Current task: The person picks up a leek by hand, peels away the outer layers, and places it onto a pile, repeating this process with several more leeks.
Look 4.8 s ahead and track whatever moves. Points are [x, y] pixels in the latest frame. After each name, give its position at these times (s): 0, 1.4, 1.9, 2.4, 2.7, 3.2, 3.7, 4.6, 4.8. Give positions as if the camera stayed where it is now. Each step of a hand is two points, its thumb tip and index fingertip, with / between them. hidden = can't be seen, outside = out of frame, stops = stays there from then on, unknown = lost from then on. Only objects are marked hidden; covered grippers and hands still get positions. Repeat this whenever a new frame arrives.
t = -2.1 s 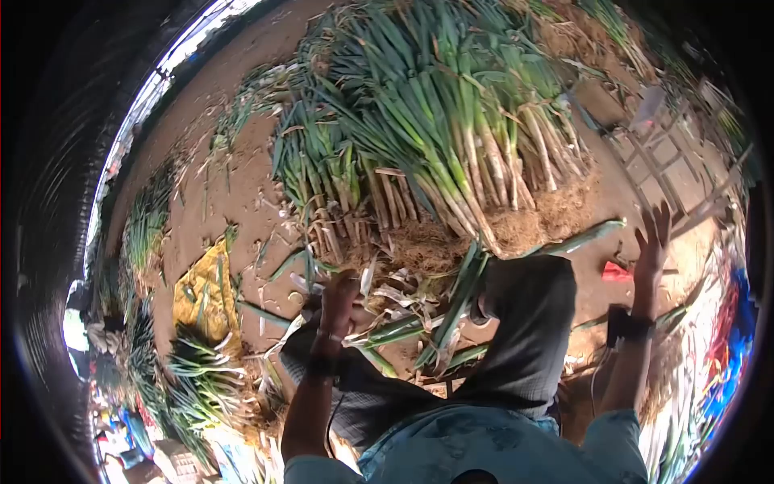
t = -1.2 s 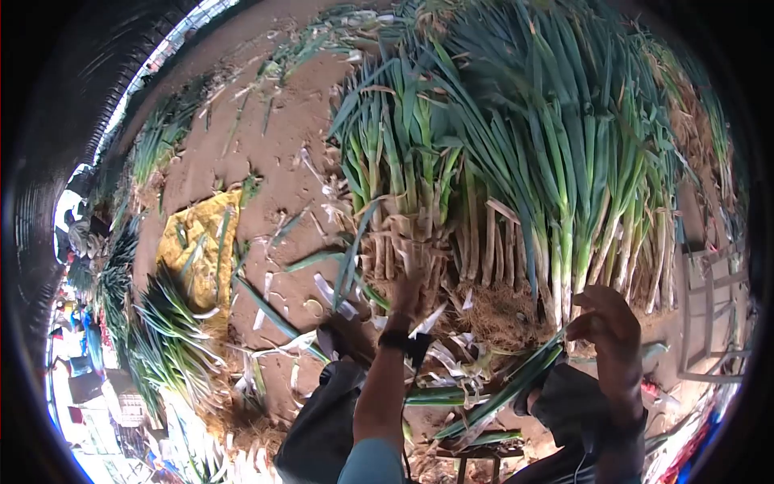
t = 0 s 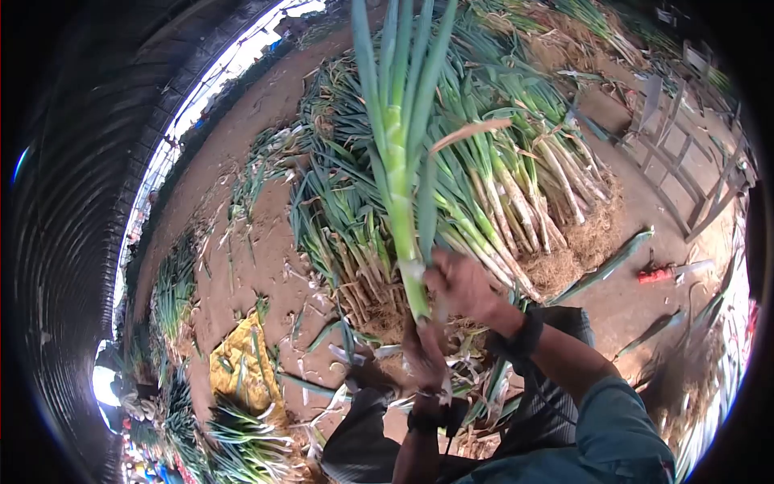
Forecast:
leek with green leaves: [402, 212] [424, 281] [423, 285] [426, 281] [446, 278] [433, 275] [442, 277] [491, 269] [484, 274]
left hand: [418, 324]/[427, 319] [433, 345]/[435, 333] [428, 333]/[416, 319] [445, 388]/[434, 382] [247, 442]/[226, 441] [434, 345]/[429, 334] [414, 341]/[405, 335] [289, 442]/[288, 443] [356, 415]/[326, 394]
right hand: [422, 278]/[424, 264] [417, 266]/[395, 264] [422, 256]/[410, 255] [420, 255]/[418, 249] [439, 240]/[439, 231] [434, 244]/[407, 249] [449, 232]/[423, 245] [529, 183]/[510, 184] [528, 185]/[507, 183]

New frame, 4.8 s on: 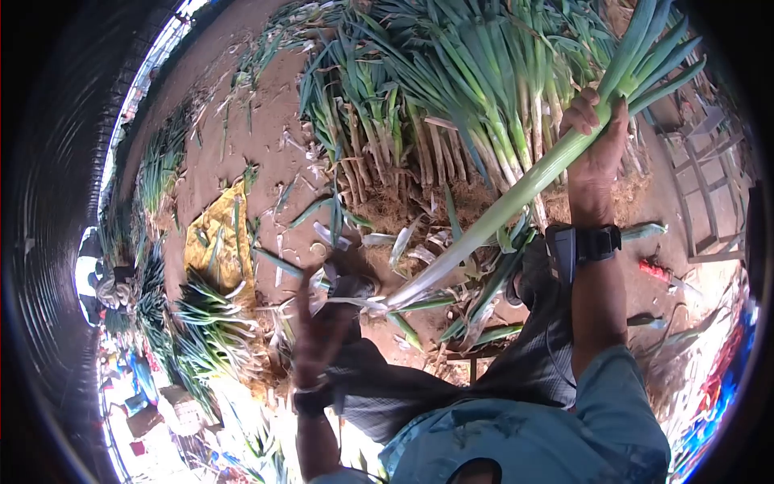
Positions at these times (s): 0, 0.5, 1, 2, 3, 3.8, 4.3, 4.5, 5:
leek with green leaves: [544, 172] [557, 127] [561, 138] [558, 148] [567, 136] [571, 138] [564, 158] [546, 166] [553, 157]
left hand: [344, 308]/[313, 275] [487, 251]/[453, 204] [433, 291]/[435, 280] [430, 239]/[443, 244] [500, 213]/[495, 193] [490, 218]/[487, 204] [310, 264]/[320, 265] [265, 304]/[269, 294] [253, 342]/[255, 324]
right hand: [621, 101]/[600, 88] [553, 94]/[542, 87] [571, 93]/[551, 80] [577, 95]/[549, 70] [570, 89]/[566, 81] [581, 94]/[574, 84] [615, 93]/[605, 78] [613, 97]/[605, 85] [626, 97]/[624, 102]

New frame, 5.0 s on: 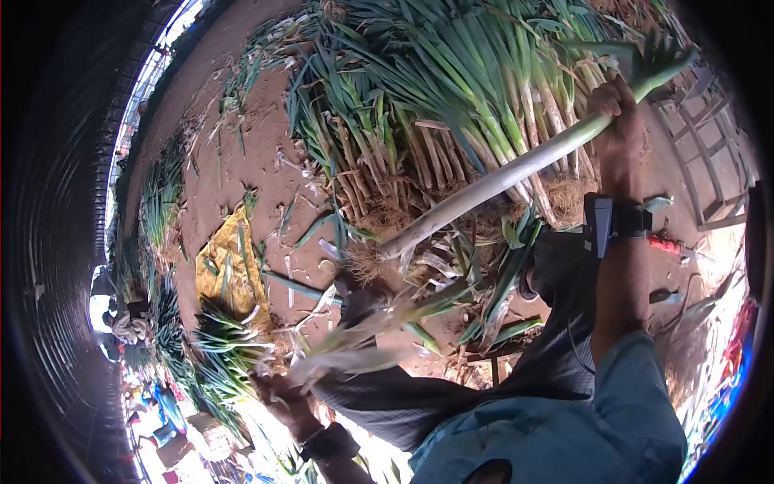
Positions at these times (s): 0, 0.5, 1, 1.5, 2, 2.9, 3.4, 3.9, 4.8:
leek with green leaves: [550, 151] [549, 150] [564, 149] [566, 147] [546, 159] [722, 200] hidden hidden hidden
left hand: [271, 373]/[271, 355] [433, 254]/[419, 235] [447, 253]/[446, 237] [455, 253]/[450, 242] [277, 359]/[288, 354] [360, 288]/[366, 283] [461, 283]/[464, 265] [390, 265]/[394, 261] [377, 184]/[380, 186]
right hand: [618, 77]/[617, 82] [584, 83]/[579, 74] [597, 86]/[592, 76] [602, 83]/[593, 75] [589, 82]/[590, 91] unknown

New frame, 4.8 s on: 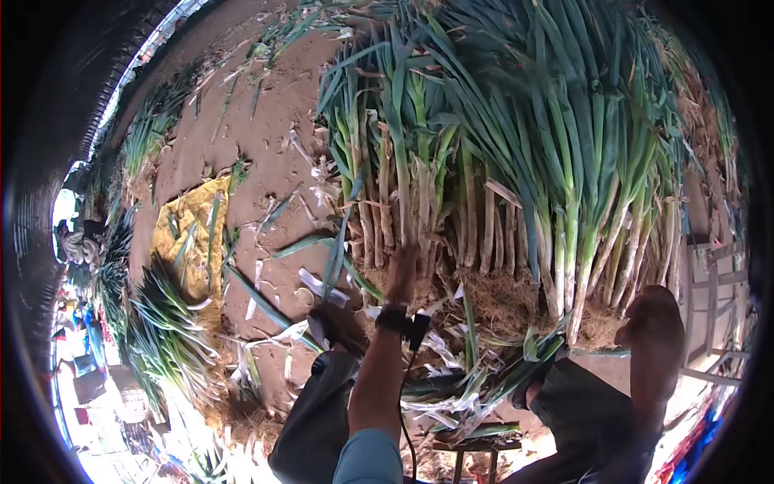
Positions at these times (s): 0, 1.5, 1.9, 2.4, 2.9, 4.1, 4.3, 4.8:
leek with drooping green leaves: [403, 181] [574, 356] [598, 438] [646, 404] [630, 393] [672, 385] [663, 397] [660, 409]
left hand: [417, 247]/[419, 248] [508, 391]/[505, 361] outside [580, 459]/[574, 447] [546, 437]/[547, 422] [595, 446]/[597, 443] outside [547, 478]/[545, 460]
right hand: [650, 318]/[645, 287] [549, 413]/[541, 365] [600, 386]/[628, 350] [629, 433]/[642, 382] [662, 454]/[631, 442] [686, 390]/[694, 337] [681, 391]/[685, 334] [695, 404]/[703, 366]

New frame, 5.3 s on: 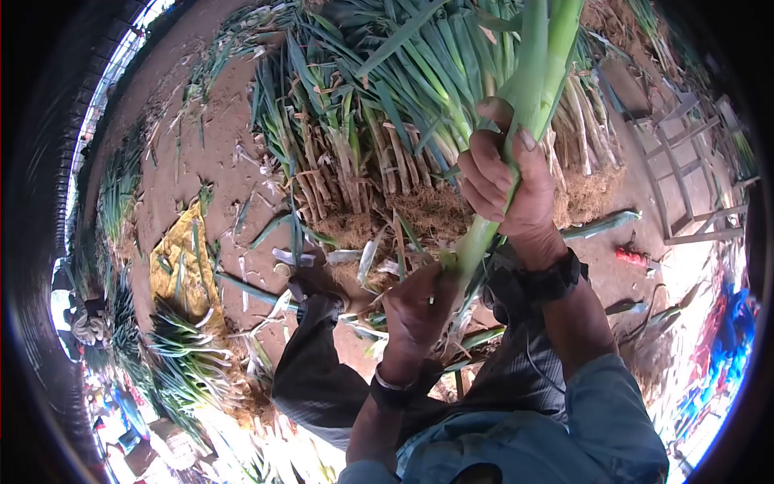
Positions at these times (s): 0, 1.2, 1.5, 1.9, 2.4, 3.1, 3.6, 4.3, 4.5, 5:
leek with drooping green leaves: [510, 169] [541, 165] [540, 159] [541, 181] [566, 200] [736, 318] hidden [481, 390] [524, 408] hidden
left hand: [450, 278]/[446, 268] [485, 270]/[471, 246] [501, 228]/[490, 210] [353, 313]/[355, 298] [225, 394]/[213, 380] [515, 431]/[523, 397] [393, 388]/[383, 361] [334, 254]/[312, 224] [198, 252]/[200, 258] [363, 271]/[343, 247]
right hand: [533, 125]/[480, 102] [564, 98]/[532, 86] [550, 103]/[534, 114] [586, 105]/[565, 80] [656, 125]/[647, 110] unknown

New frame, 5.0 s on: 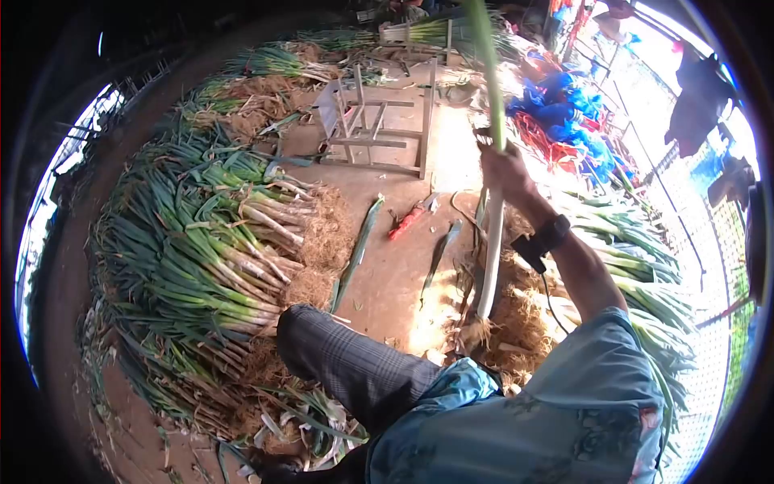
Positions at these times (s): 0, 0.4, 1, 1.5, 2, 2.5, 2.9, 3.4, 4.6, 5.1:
leek with drooping green leaves: [497, 151] [620, 207] hidden hidden hidden hidden hidden hidden hidden hidden
leek with green leaves: hidden hidden [183, 400] [181, 399] [197, 412] [188, 378] [173, 365] [190, 334] [165, 404] [194, 364]
left hand: [207, 419]/[193, 416] [208, 410]/[188, 405] [230, 431]/[225, 434] [212, 402]/[212, 406] [242, 412]/[243, 406] [274, 429]/[251, 428] [214, 382]/[207, 378] outside/[247, 482] [183, 418]/[169, 422] [283, 391]/[281, 383]
right hand: [482, 145]/[478, 135] [639, 204]/[641, 205] [179, 342]/[176, 329] [179, 348]/[182, 341] [181, 369]/[179, 366] [187, 357]/[187, 359] [166, 366]/[168, 367] [173, 307]/[174, 309] [210, 398]/[200, 386] [163, 334]/[159, 340]

